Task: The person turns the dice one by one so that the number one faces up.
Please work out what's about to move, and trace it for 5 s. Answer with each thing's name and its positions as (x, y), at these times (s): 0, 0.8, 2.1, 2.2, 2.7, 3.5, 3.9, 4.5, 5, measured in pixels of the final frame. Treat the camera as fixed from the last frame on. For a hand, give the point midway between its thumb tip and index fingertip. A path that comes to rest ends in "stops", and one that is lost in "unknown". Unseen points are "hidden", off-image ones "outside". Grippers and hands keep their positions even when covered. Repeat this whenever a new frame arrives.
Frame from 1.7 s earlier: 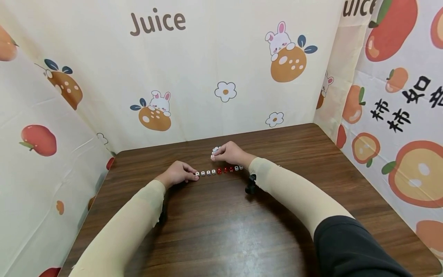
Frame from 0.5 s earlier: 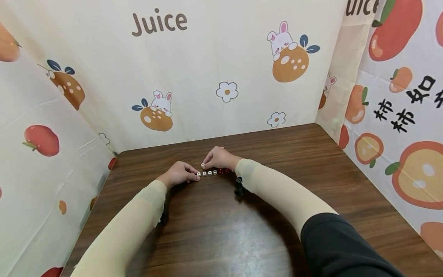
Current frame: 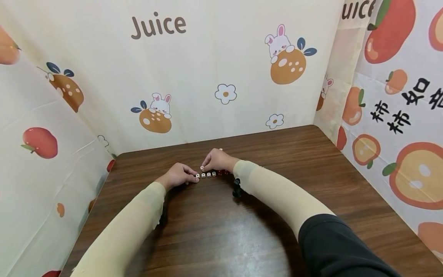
right hand: (201, 171) (201, 171) (212, 154) (217, 153) (221, 153) (220, 155) (222, 157) stops

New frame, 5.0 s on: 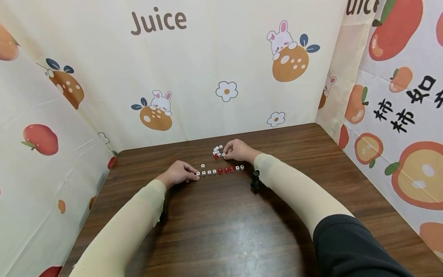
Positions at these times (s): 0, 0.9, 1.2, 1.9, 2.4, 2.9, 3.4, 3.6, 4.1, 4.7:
white die: (224, 155) (224, 156) (224, 156) (217, 157) (211, 162) (211, 163) stops
right hand: (224, 157) (224, 159) (224, 159) (216, 160) (210, 164) (210, 166) (208, 167) (207, 168) (208, 168) (218, 152)

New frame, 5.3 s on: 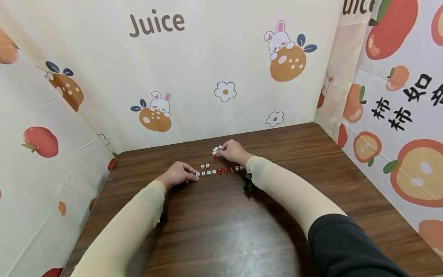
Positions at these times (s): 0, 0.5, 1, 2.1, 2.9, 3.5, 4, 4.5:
right hand: (219, 155) (215, 158) (214, 159) (214, 160) (215, 164) (213, 167) stops

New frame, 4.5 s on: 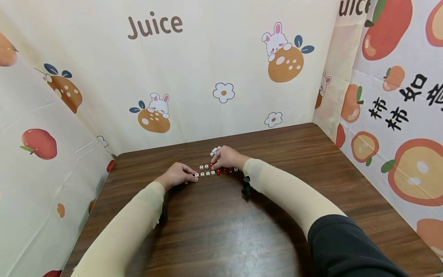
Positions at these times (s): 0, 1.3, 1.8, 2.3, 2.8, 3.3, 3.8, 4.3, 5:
white die: hidden (216, 154) (217, 157) (219, 157) (218, 158) (218, 159) (218, 162) stops
right hand: (211, 168) (217, 157) (217, 159) (217, 161) (217, 161) (217, 162) (217, 166) (216, 168) (218, 157)

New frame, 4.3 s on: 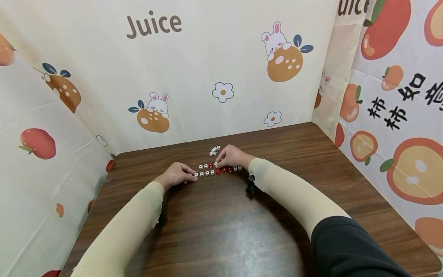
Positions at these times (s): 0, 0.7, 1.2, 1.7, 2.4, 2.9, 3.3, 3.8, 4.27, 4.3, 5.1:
white die: (219, 148) (219, 148) (219, 148) (218, 148) (219, 148) (220, 148) (220, 149) (220, 160) stops
right hand: (216, 167) (217, 157) (219, 150) (217, 150) (218, 149) (220, 149) (220, 152) (220, 162) (222, 166) stops

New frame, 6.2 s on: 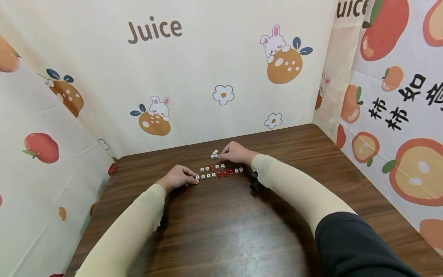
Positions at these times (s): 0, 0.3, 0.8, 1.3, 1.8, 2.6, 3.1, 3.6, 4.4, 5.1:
white die: (216, 156) (216, 156) (216, 156) (217, 157) (216, 157) (223, 155) (229, 160) (229, 163) stops
right hand: (220, 160) (217, 155) (216, 158) (217, 159) (216, 160) (221, 158) (229, 163) (229, 167) (228, 168) (221, 152)

